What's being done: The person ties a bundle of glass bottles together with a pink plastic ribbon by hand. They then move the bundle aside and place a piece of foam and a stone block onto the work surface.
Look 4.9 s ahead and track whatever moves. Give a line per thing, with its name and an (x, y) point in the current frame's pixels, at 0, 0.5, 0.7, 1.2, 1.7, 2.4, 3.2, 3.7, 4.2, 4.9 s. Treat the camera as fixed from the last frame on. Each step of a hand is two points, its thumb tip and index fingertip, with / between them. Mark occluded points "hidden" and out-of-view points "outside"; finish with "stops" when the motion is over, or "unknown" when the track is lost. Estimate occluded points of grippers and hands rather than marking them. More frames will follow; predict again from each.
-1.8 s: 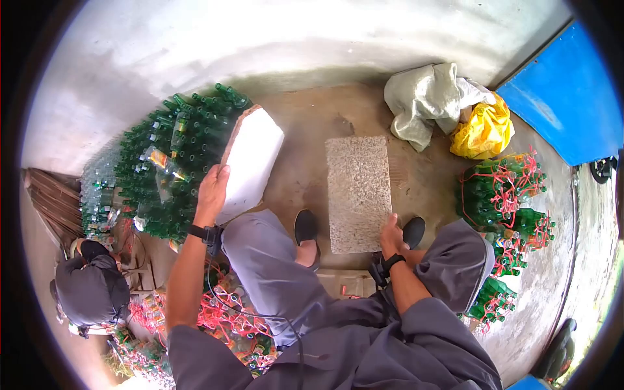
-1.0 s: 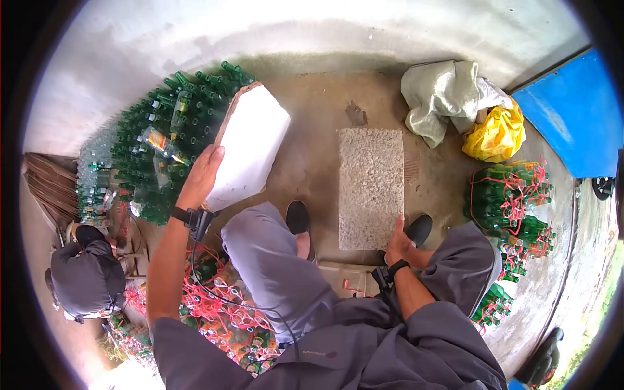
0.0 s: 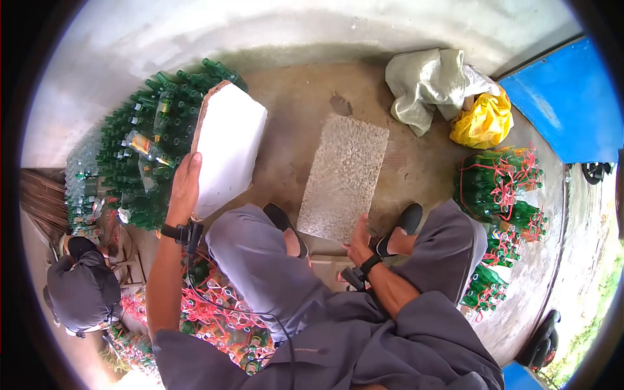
white foam board: (228, 146) (210, 157) (204, 159) (217, 152) (207, 155) (206, 157) (207, 153) (229, 137) (233, 126) (222, 117)
speckled stone block: (343, 179) (342, 180) (338, 182) (346, 181) (349, 185) (335, 175) (319, 166) stops
left hand: (196, 154)/(198, 157) (186, 167)/(188, 169) (186, 172)/(186, 171) (192, 182)/(191, 181) (185, 201)/(187, 195) (187, 208)/(191, 200) (192, 181)/(194, 180) (215, 143)/(213, 151) (211, 128)/(201, 138) (201, 112)/(193, 116)
right hand: (367, 214)/(354, 230) (361, 208)/(370, 212) (372, 178)/(374, 171) (391, 130)/(397, 142) (374, 146)/(384, 133) (354, 113)/(367, 115) (346, 166)/(354, 173) (366, 193)/(361, 199) (355, 194)/(343, 197) (353, 194)/(338, 196)

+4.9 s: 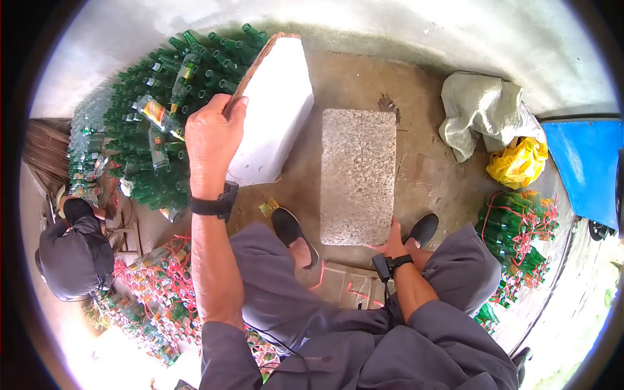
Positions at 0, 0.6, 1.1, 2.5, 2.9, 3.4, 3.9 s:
white foam board: (270, 112) (276, 110) (283, 107) (287, 119) (306, 128) (319, 137) (334, 152)
speckled stone block: (358, 177) (332, 176) (332, 178) (329, 168) (325, 171) (295, 282) (295, 282)
left hand: (243, 100)/(230, 102) (241, 110)/(229, 115) (246, 120)/(235, 120) (249, 141)/(245, 122) (262, 157)/(260, 134) (310, 196)/(302, 167) (331, 226)/(327, 208)
right hand: (388, 213)/(370, 211) (346, 218)/(325, 218) (374, 183)/(368, 188) (373, 127)/(376, 136) (367, 123)/(378, 137) (374, 128)/(347, 137) (372, 169)/(379, 189)

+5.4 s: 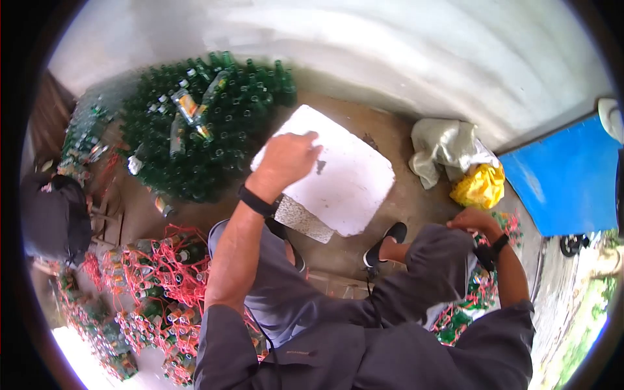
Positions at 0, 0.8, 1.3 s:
left hand: (317, 149)/(315, 141) (363, 185)/(356, 178) (350, 186)/(345, 183)
right hand: (448, 225)/(457, 232) (401, 210)/(402, 214) (417, 216)/(416, 221)

